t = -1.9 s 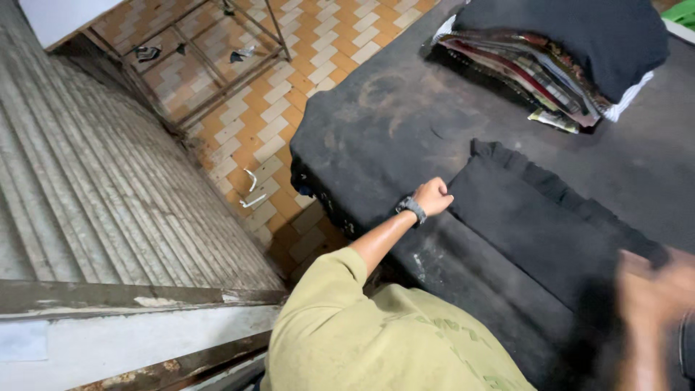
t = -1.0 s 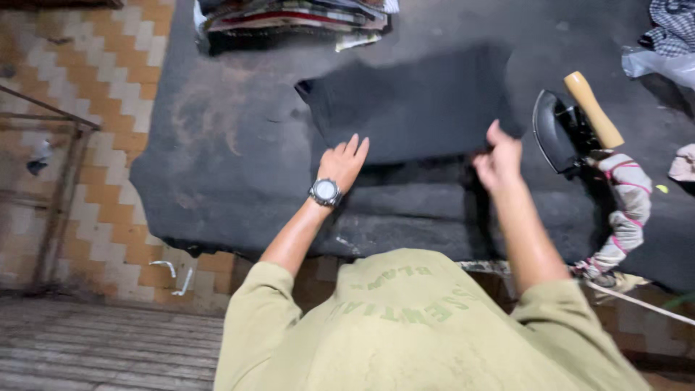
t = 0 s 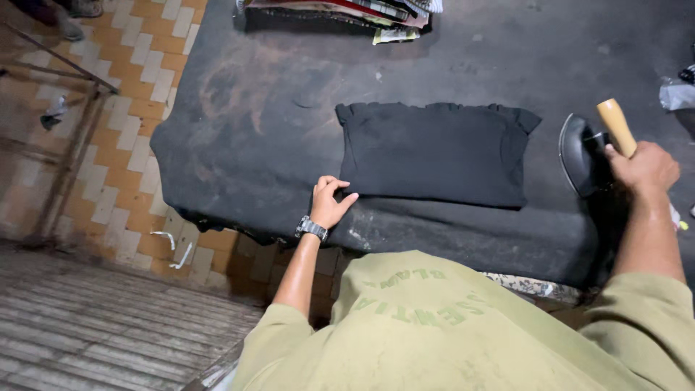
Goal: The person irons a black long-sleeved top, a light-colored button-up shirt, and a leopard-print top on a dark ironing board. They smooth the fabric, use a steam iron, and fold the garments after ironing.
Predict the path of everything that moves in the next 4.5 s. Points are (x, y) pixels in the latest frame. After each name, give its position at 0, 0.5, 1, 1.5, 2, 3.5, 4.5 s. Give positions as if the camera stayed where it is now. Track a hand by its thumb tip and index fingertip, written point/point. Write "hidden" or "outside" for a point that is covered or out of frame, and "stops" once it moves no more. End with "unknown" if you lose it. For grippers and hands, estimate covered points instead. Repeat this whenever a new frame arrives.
black long-sleeved top: (434, 154) (434, 154) (434, 154) (434, 154) (434, 154) (450, 158) outside
steam iron with wooden handle: (595, 150) (408, 128) (378, 147) (507, 121) (484, 199) (596, 169) (596, 169)
left hand: (353, 193)/(345, 185) (351, 192)/(345, 181) (316, 226)/(307, 213) (331, 218)/(324, 202) (365, 194)/(361, 178) (375, 164)/(361, 170) outside
right hand: (603, 143)/(629, 150) (415, 127)/(394, 95) (385, 153)/(353, 125) (512, 124)/(513, 78) (512, 207)/(487, 168) (523, 172)/(539, 170) (421, 79)/(433, 75)

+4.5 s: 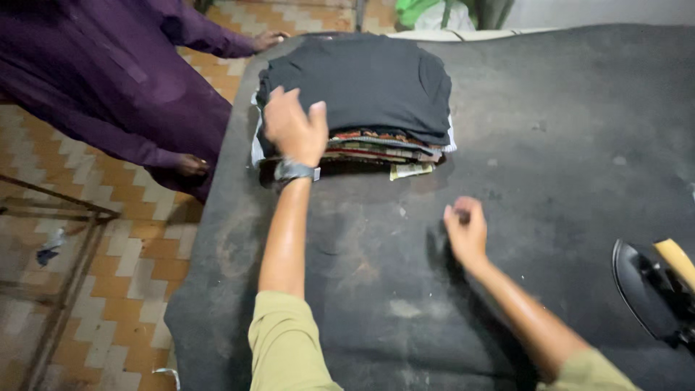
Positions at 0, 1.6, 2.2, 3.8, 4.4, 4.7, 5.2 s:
pale pink button-up shirt: hidden outside (505, 362) (447, 260) (429, 254) (443, 263) (456, 286)
left hand: (319, 107)/(293, 92) (439, 310)/(429, 292) (332, 326)/(325, 306) unknown
right hand: (446, 210)/(458, 204) outside (615, 297)/(609, 299) outside (508, 344)/(528, 357) (595, 337)/(608, 337) (564, 364)/(570, 348)

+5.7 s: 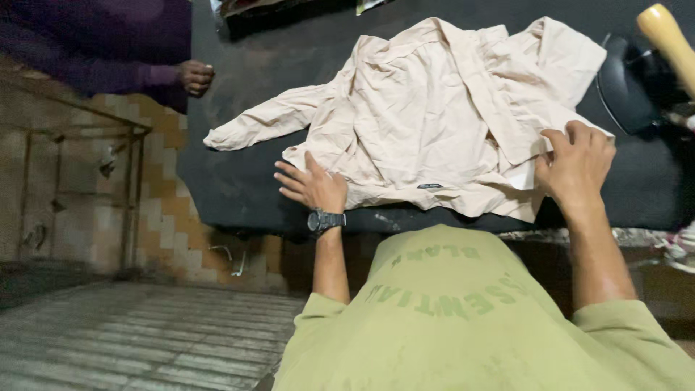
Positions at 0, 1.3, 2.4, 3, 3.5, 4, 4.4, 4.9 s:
left hand: (338, 177)/(306, 152) (305, 88)/(308, 89) (411, 201)/(410, 199) (434, 201)/(426, 185) (423, 191)/(424, 183) (431, 194)/(428, 189) (431, 188)/(430, 183) (436, 185)/(435, 174)
right hand: (543, 160)/(545, 142) (589, 43)/(578, 32) (494, 183)/(498, 189) (441, 214)/(445, 186) (448, 182)/(449, 178) (447, 187)/(448, 184) (444, 186)/(445, 181) (444, 194)/(442, 181)

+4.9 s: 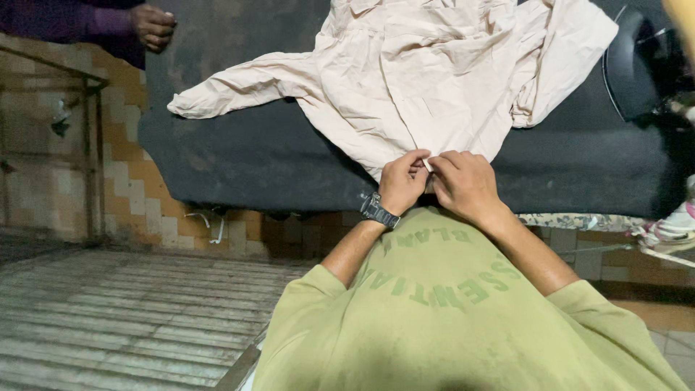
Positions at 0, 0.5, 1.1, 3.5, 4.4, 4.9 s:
pale pink button-up shirt: (418, 81) (418, 81) (421, 77) (444, 40) (422, 94) (422, 98)
left hand: (426, 165)/(426, 153) (426, 165)/(430, 156) (438, 163)/(438, 150) (72, 40)/(29, 66) (336, 182)/(318, 149) (409, 139)/(399, 131)
right hand: (434, 176)/(433, 162) (439, 175)/(435, 162) (447, 162)/(448, 154) outside (480, 194)/(493, 177) (415, 171)/(417, 154)

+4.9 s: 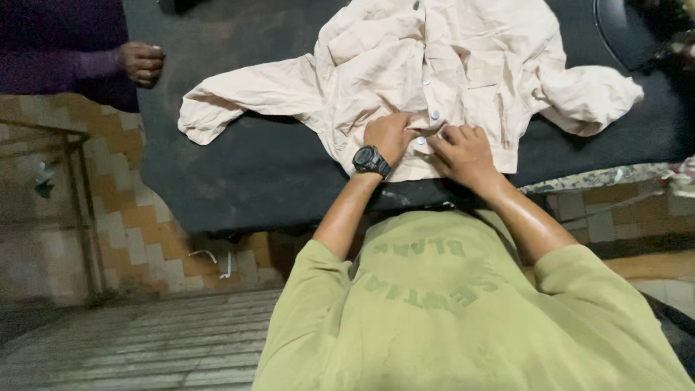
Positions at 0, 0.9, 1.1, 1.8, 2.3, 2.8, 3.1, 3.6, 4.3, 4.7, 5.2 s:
left hand: (416, 130)/(404, 125) (400, 146)/(395, 139) (409, 156)/(412, 148) (406, 174)/(407, 165) (396, 172)/(407, 158) (425, 106)/(420, 98) (407, 129)/(400, 120) (403, 110)/(402, 107) (411, 124)/(406, 118) (404, 127)/(413, 123) (407, 128)/(407, 122)
right hand: (429, 160)/(429, 143) (443, 162)/(437, 156) (432, 164)/(428, 161) (424, 168)/(419, 157) (415, 169)/(410, 154) (423, 117)/(428, 116) (418, 123)/(423, 118) (406, 126)/(407, 119) (410, 124)/(413, 118) (412, 130)/(406, 116) (415, 129)/(419, 124)

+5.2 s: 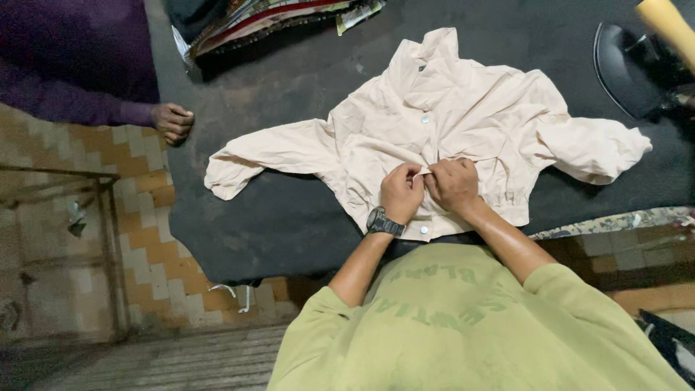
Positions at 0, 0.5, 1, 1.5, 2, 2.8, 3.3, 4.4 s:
pale pink button-up shirt: (431, 143) (435, 144) (473, 153) (540, 158) (476, 50) (429, 97) (426, 93) (428, 108)
left hand: (419, 175)/(419, 170) (347, 123)/(329, 103) (386, 136)/(387, 125) (380, 94)/(389, 73) (290, 65)/(291, 58) (411, 197)/(399, 181) (382, 155)/(391, 156) (399, 181)/(384, 164)
right hand: (427, 175)/(431, 171) (445, 183)/(447, 156) (402, 133)/(398, 115) (692, 132)/(619, 122) unknown

